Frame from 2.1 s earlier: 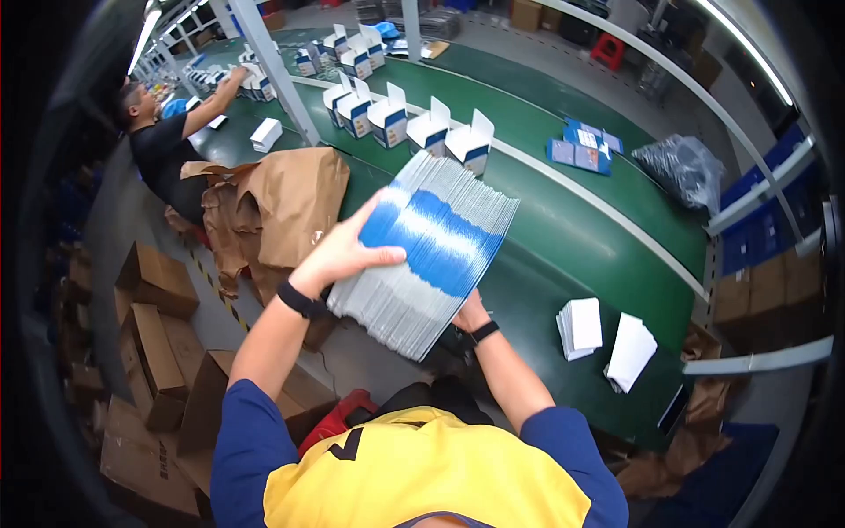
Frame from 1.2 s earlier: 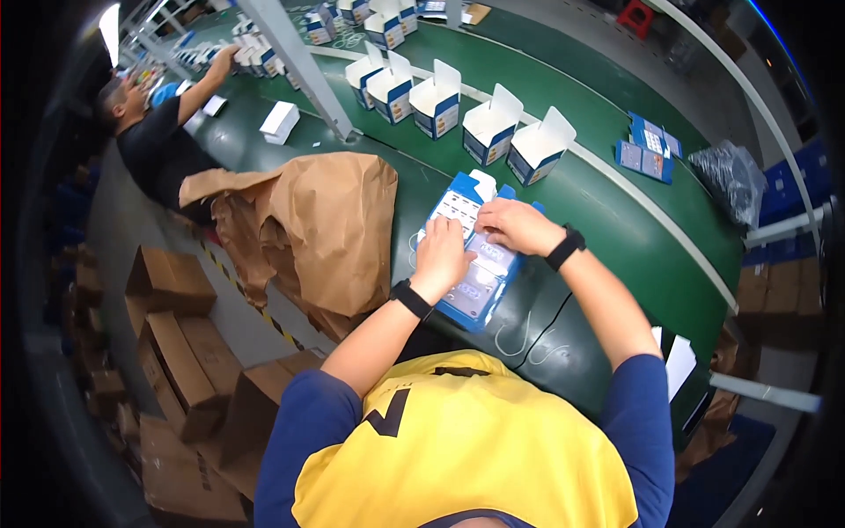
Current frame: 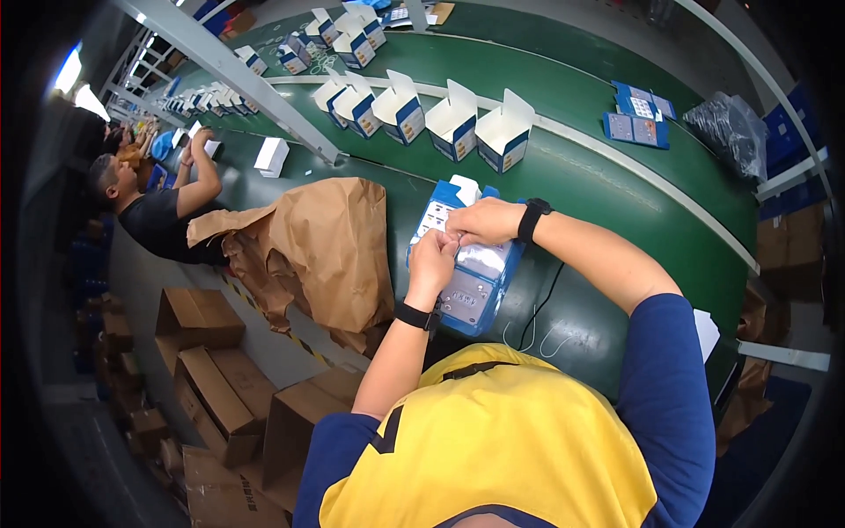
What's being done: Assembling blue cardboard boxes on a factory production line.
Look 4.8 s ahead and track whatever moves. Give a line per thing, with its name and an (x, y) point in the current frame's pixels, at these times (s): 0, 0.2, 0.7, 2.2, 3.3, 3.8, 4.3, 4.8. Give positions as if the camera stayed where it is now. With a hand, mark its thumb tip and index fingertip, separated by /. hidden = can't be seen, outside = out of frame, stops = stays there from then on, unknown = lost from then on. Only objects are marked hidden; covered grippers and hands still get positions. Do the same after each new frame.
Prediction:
stack of flat blue box blanks: (465, 257) (466, 258) (474, 261) (459, 259) (466, 246) (427, 232) (458, 228) (458, 228)
smaller stack of flat blue box blanks: hidden hidden hidden hidden hidden hidden (490, 229) (522, 271)
left hand: (453, 248)/(448, 245) (452, 254)/(446, 254) (465, 251)/(459, 253) (449, 243)/(448, 249) (442, 208)/(462, 219) (404, 207)/(420, 209) (473, 204)/(484, 192) (502, 267)/(496, 244)
right hand: (461, 241)/(458, 234) (458, 244)/(455, 237) (469, 251)/(468, 244) (461, 173)/(463, 162) (499, 245)/(521, 241) (445, 240)/(475, 234) (527, 246)/(538, 230) (531, 282)/(543, 275)

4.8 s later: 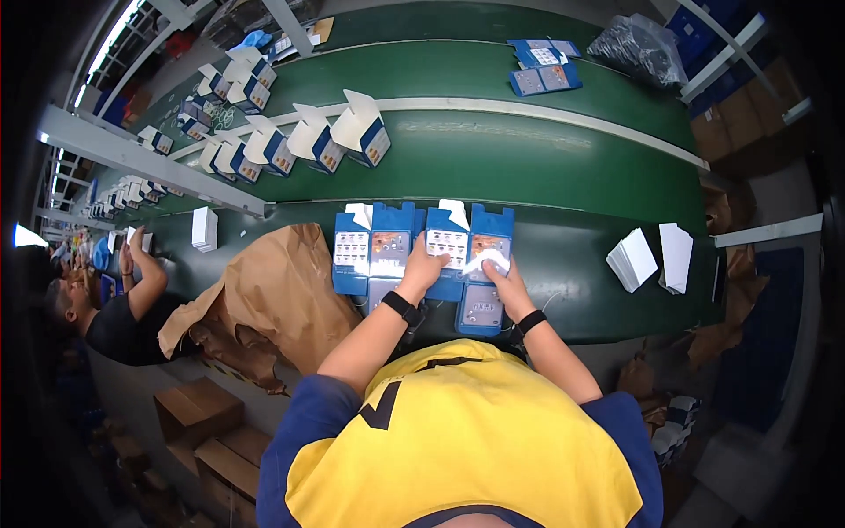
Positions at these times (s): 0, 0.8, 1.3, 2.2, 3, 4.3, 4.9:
smaller stack of flat blue box blanks: (469, 261) (542, 243) stops
blue cardboard box: hidden (499, 249) (492, 254) (526, 247) (526, 264) (518, 289) (529, 271)
left hand: (451, 260)/(437, 239) (461, 244)/(453, 221) (481, 240)/(456, 210) (520, 308)/(527, 267) (515, 301)/(523, 262) (508, 337)/(515, 259) (518, 316)/(522, 237)
right hand: (485, 263)/(495, 251) (541, 255)/(542, 235) (507, 281)/(527, 229) (520, 264)/(586, 197) (556, 253)/(553, 195) (518, 288)/(514, 246) (576, 240)/(564, 190)

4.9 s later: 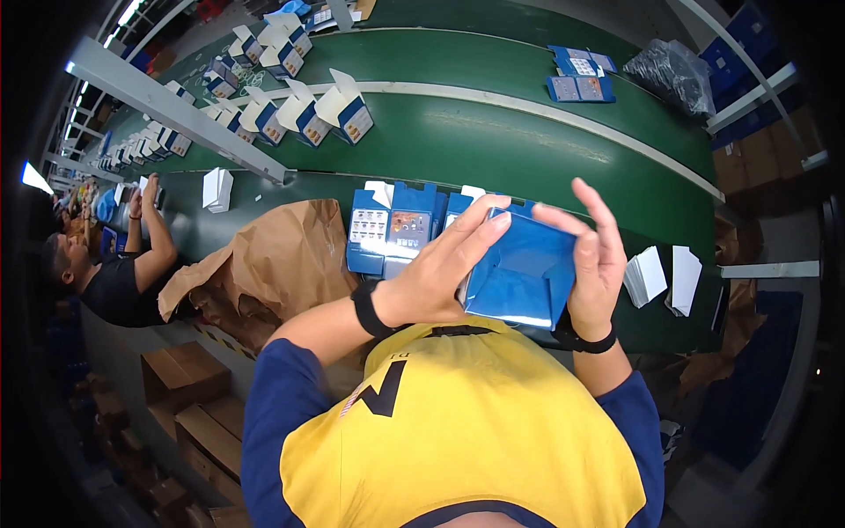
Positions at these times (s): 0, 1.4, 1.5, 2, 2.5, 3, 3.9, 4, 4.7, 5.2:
blue cardboard box: (519, 271) (538, 165) stops
blue cardboard box: hidden (506, 232) (510, 237) (577, 279) (580, 291) (579, 298) (572, 311) (572, 311) (582, 317) (606, 321)
left hand: (502, 318)/(515, 230) (484, 250)/(460, 215) (488, 242)/(456, 210) (534, 325)/(542, 250) (520, 305)/(521, 230) (523, 327)/(538, 284) (523, 331)/(558, 286) (523, 331)/(559, 287) (529, 336)/(553, 248) (557, 337)/(566, 253)
right hand: (580, 241)/(574, 183) (514, 254)/(534, 235) (516, 260)/(539, 235) (537, 302)/(557, 220) (553, 302)/(583, 227) (577, 291)/(571, 232) (535, 300)/(545, 257) (535, 300)/(544, 257) (554, 305)/(556, 262) (619, 273)/(588, 250)

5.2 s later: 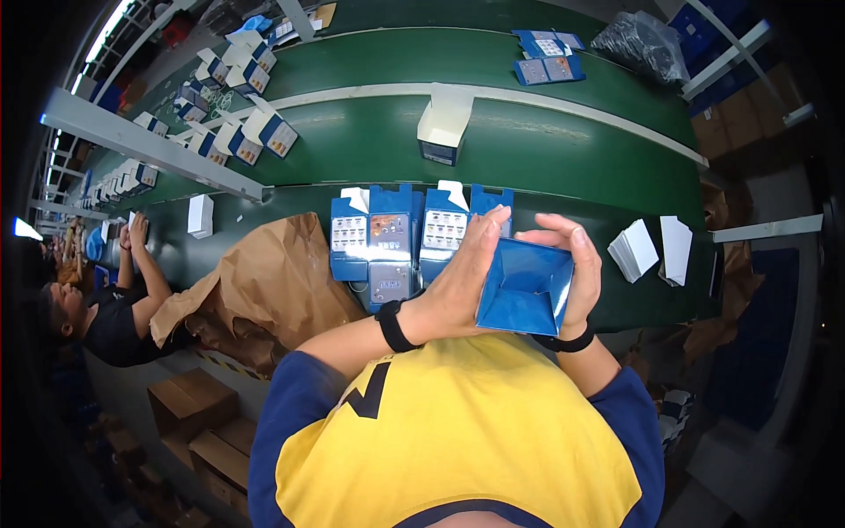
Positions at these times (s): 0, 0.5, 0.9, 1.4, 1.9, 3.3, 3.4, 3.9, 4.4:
blue cardboard box: (524, 286) (505, 276) (494, 219) (459, 132) (474, 132) stops
blue cardboard box: hidden hidden hidden hidden (484, 234) (553, 265) (549, 268) (542, 270) (537, 274)
left hand: (521, 320)/(503, 217) (510, 319)/(497, 206) (477, 248)/(511, 239) (457, 262)/(428, 223) (465, 250)/(436, 211) (526, 293)/(542, 257) (525, 297)/(540, 263) (533, 307)/(544, 258) (526, 316)/(546, 251)
right hand: (578, 232)/(540, 212) (558, 252)/(530, 207) (538, 207)/(519, 184) (465, 153)/(497, 103) (502, 246)/(515, 226) (580, 260)/(589, 203) (587, 262)/(587, 205) (543, 279)/(557, 233) (533, 278)/(538, 235)

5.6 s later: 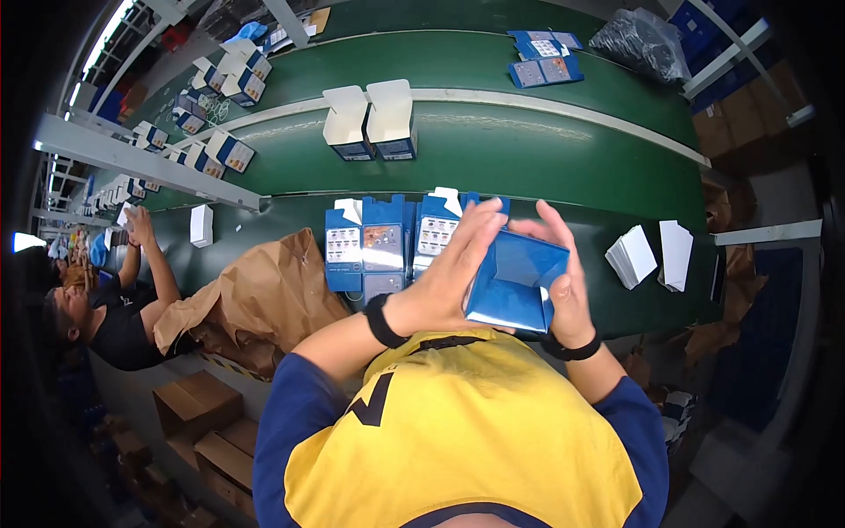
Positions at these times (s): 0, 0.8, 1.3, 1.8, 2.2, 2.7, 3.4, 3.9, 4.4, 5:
blue cardboard box: (516, 281) (504, 121) (463, 117) stops
blue cardboard box: hidden hidden hidden hidden (478, 239) (533, 214) (548, 250) (546, 239) (540, 237) (532, 269)
left hand: (510, 326)/(515, 226) (445, 252)/(426, 212) (448, 260)/(426, 226) (449, 243)/(433, 219) (446, 236)/(436, 218) (486, 192)/(461, 198) (521, 269)/(500, 198) (527, 282)/(545, 232) (538, 282)/(536, 222) (525, 315)/(541, 239)
right hand: (537, 287)/(534, 213) (503, 149)/(537, 100) (587, 206)/(593, 166) (749, 292)/(752, 280) (506, 253)/(512, 233) (548, 250)/(545, 225) (579, 321)/(562, 195) (568, 228)/(569, 173) (560, 255)/(559, 191) (529, 271)/(529, 226)

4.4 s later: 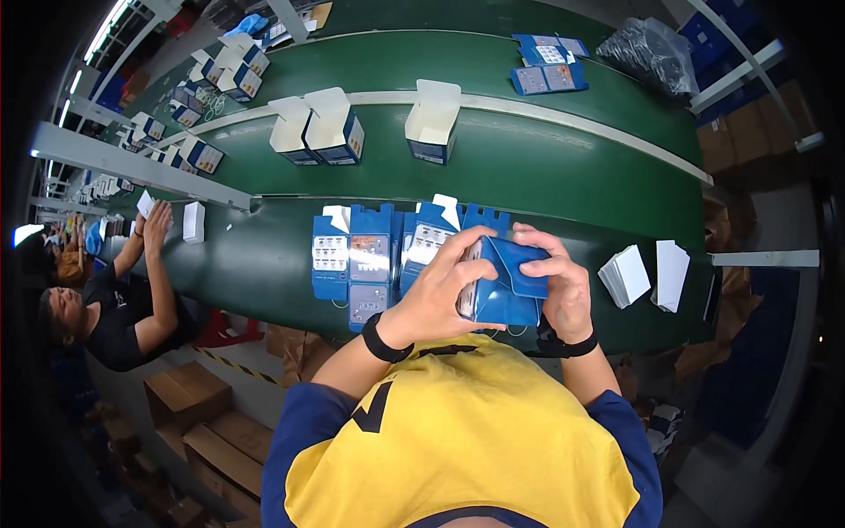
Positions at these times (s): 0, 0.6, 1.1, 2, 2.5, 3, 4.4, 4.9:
blue cardboard box: (506, 281) (496, 310) (509, 285) (461, 142) (461, 142) (461, 142) hidden hidden
crumpled brown paper wrapper: (301, 354) (301, 354) (301, 354) (301, 354) (320, 391) (336, 390) stops
stack of white cards: hidden hidden hidden hidden hidden (361, 355) (344, 343) (343, 344)
left hand: (501, 324)/(501, 270) (487, 354)/(504, 290) (512, 332)/(495, 230) (424, 421)/(417, 425) (392, 366)/(385, 355) (400, 399)/(396, 402) (335, 343)/(344, 343) (337, 350)/(339, 346)
right hand: (523, 303)/(529, 237) (493, 312)/(497, 266) (582, 287)/(548, 215) (515, 147)/(543, 114) (505, 371)/(504, 368) (414, 349)/(412, 346) (383, 368)/(380, 367) (373, 369)/(368, 368)

